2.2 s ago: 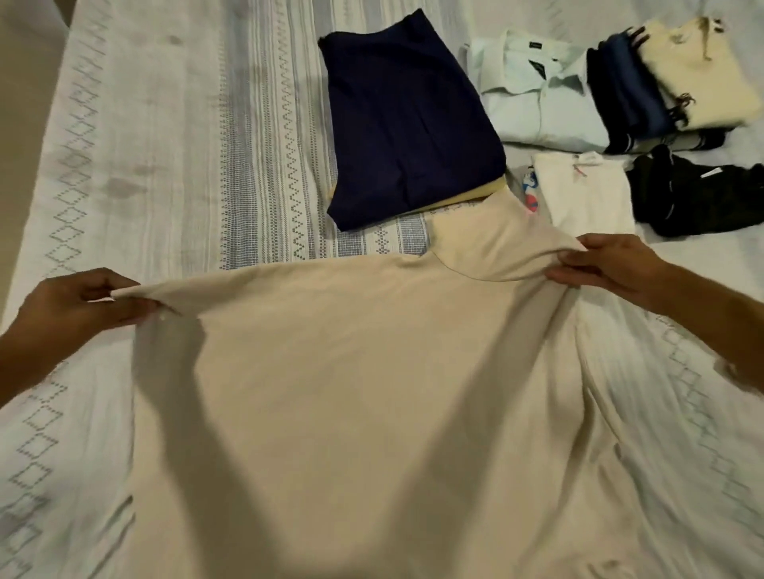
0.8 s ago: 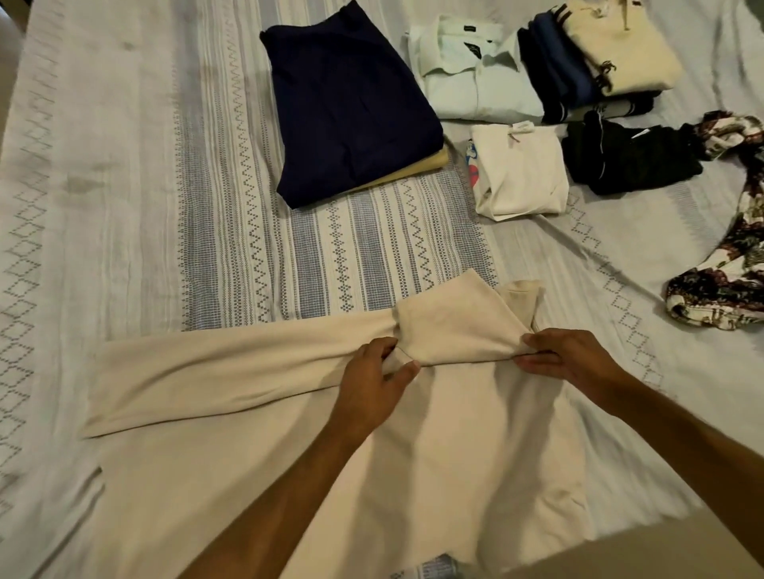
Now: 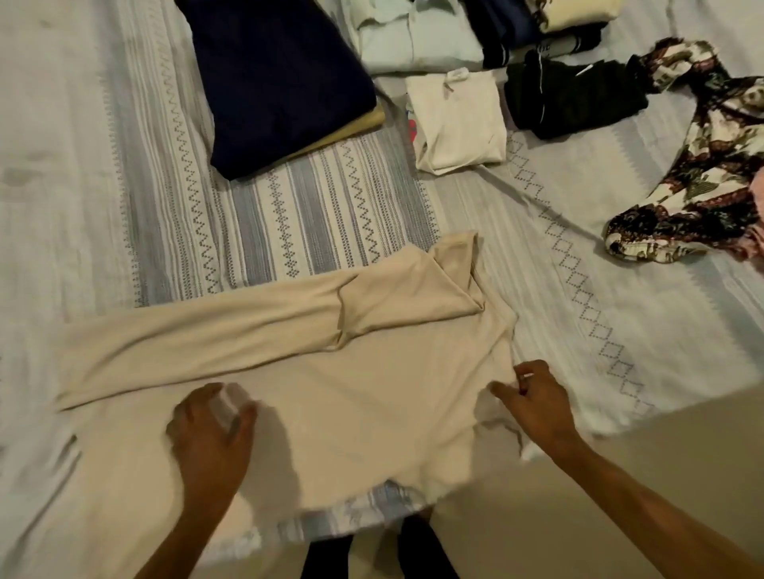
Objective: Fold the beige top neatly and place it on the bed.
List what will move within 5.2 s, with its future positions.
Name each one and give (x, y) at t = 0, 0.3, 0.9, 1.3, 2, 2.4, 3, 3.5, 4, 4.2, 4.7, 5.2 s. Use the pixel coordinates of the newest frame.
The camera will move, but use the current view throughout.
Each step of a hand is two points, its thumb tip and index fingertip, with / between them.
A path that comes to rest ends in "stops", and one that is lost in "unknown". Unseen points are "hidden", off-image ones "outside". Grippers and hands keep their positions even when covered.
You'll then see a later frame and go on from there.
beige top: (310, 388) (303, 393) (291, 377) (289, 343) (289, 338) (285, 350) (282, 345) (280, 340) (287, 345) (285, 345) (284, 345) (313, 334)
left hand: (243, 409)/(208, 405) (142, 496)/(90, 520) (53, 460)/(64, 456) (80, 424)/(60, 405) (307, 361)/(313, 334) (357, 346)/(357, 333) (351, 303)/(338, 290) (348, 374)/(349, 371) (355, 390)/(355, 375) (358, 380)/(356, 374) (315, 381)/(308, 339) (117, 387)/(61, 388)
right hand: (493, 386)/(515, 381) (498, 417)/(496, 413) (506, 354)/(502, 352) (475, 325)/(491, 310) (466, 297)/(469, 293) (450, 313)/(462, 318) (484, 302)/(484, 291) (488, 338)/(491, 336) (494, 352)/(504, 324) (485, 343)/(496, 331) (474, 322)/(496, 288) (332, 346)/(349, 301)

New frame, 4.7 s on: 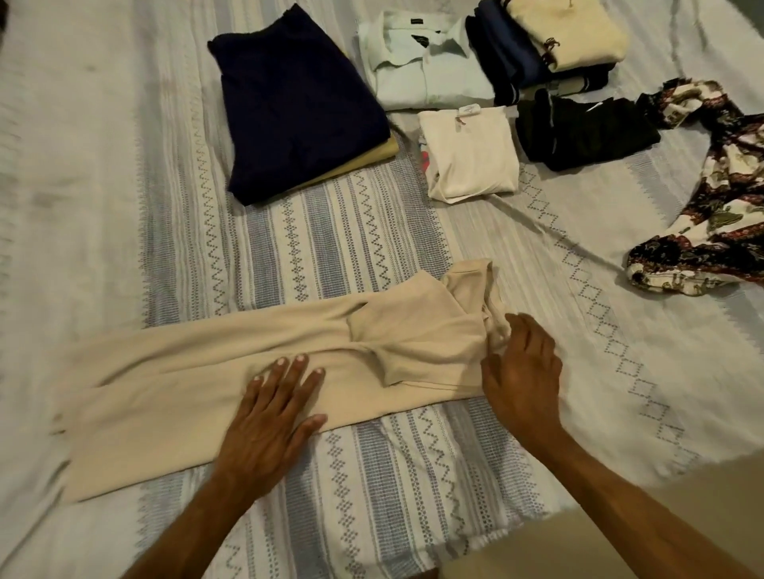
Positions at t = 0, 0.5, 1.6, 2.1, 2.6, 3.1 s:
beige top: (286, 376) (317, 366) (353, 349) (357, 350) (355, 351) (421, 318)
left hand: (318, 418)/(312, 371) (109, 417)/(52, 417) (242, 344)/(227, 345) (243, 356)/(236, 384) (232, 368)/(231, 391) (403, 298)/(383, 304)
right hand: (490, 357)/(513, 321) (337, 379)/(357, 331) (339, 322)/(324, 335) (307, 351)/(315, 342) (318, 346)/(325, 338) (408, 310)/(373, 318)

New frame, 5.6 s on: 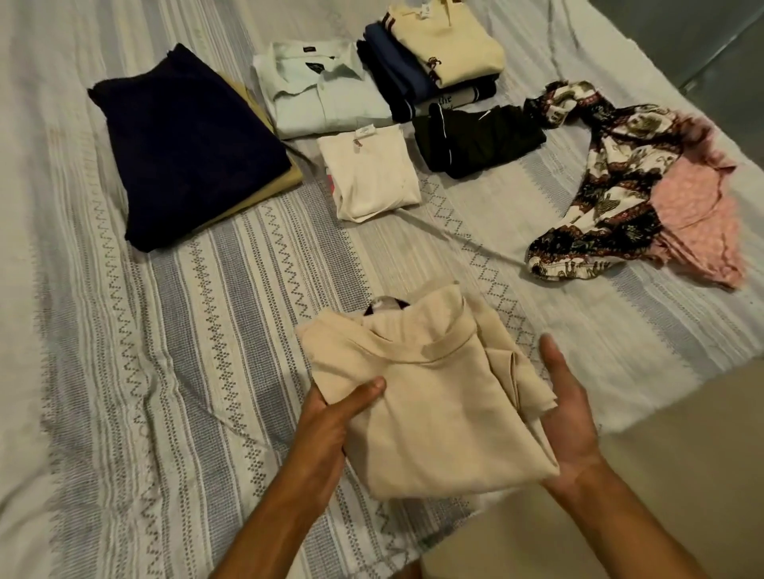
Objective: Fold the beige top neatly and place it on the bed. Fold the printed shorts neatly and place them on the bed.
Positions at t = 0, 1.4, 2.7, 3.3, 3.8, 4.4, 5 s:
beige top: (432, 400) (430, 149) (475, 68) stops
elephant-print shorts: (618, 185) (618, 185) (618, 185) (598, 207) (611, 204) (615, 229) hidden
left hand: (387, 391)/(367, 358) (424, 115)/(398, 85) (508, 179)/(497, 174) (583, 260)/(562, 237) (596, 269)/(600, 285) (645, 336)/(609, 322) unknown
right hand: (569, 334)/(497, 329) (485, 114)/(488, 86) (551, 203)/(541, 199) (655, 257)/(663, 241) (628, 270)/(616, 269) (679, 298)/(748, 269) unknown

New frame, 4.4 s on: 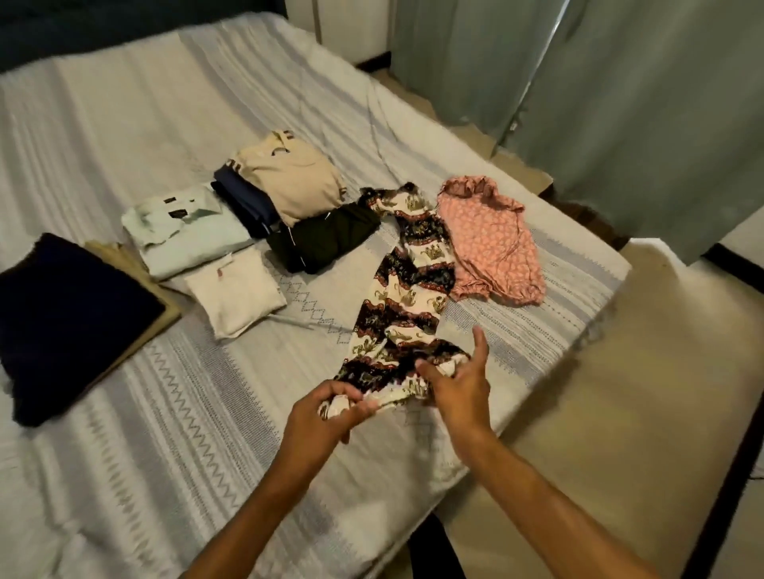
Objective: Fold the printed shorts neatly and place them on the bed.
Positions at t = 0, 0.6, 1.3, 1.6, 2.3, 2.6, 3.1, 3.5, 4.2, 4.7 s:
elephant-print shorts: (403, 304) (547, 260) outside outside outside outside outside outside outside outside

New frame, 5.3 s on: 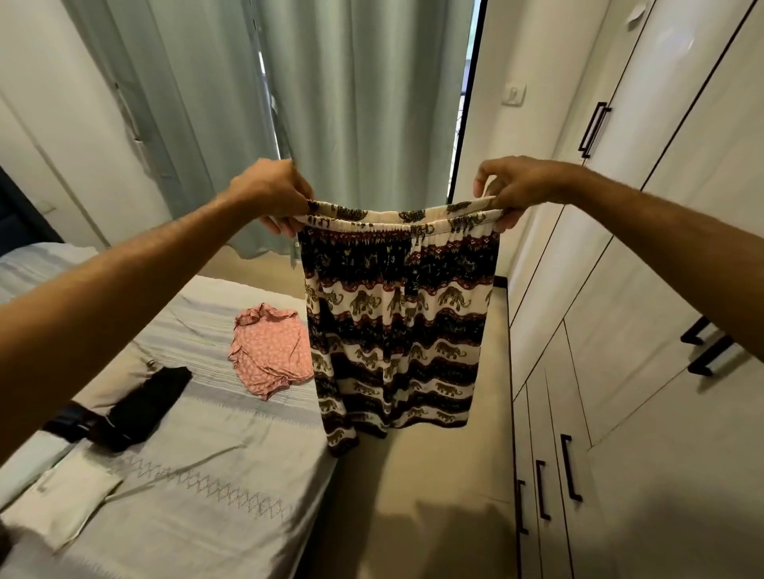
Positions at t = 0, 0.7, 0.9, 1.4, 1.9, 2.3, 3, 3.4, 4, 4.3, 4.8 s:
elephant-print shorts: (394, 322) (396, 361) (398, 383) (391, 416) (398, 370) (423, 377) (400, 339) (339, 274) outside outside outside
left hand: (305, 211)/(314, 211) (331, 258)/(335, 266) (364, 287)/(367, 298) (406, 305)/(416, 314) (402, 336)/(411, 295) (414, 322)/(429, 303) (383, 241)/(391, 225) (289, 206)/(295, 187) outside outside outside
right hand: (496, 214)/(485, 199) (459, 258)/(427, 250) (434, 274)/(431, 289) (414, 301)/(403, 307) (441, 314)/(421, 298) (458, 317)/(433, 303) (428, 247)/(428, 241) (340, 208)/(346, 189) outside outside outside

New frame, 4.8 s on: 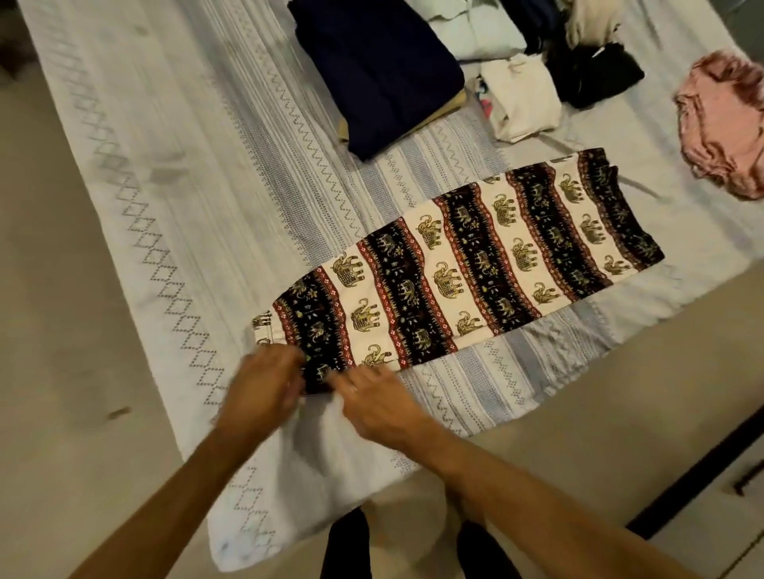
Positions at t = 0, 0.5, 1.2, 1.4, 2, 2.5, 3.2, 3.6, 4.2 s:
elephant-print shorts: (454, 275) (463, 272) (478, 264) (477, 264) (480, 270) (470, 272) (505, 260) (502, 263) (548, 226)
left hand: (304, 375)/(312, 367) (428, 350)/(422, 334) (443, 362)/(455, 327) (419, 358)/(423, 328) (388, 400)/(405, 370) (468, 347)/(494, 305) (584, 307)/(572, 272) (546, 208)/(521, 189) (590, 185)/(585, 171)
right hand: (361, 392)/(345, 362) (501, 330)/(492, 316) (498, 319)/(491, 306) (521, 308)/(506, 295) (563, 315)/(552, 309) (605, 276)/(588, 267) (649, 264)/(630, 244) (609, 182)/(607, 168) (627, 176)/(621, 176)

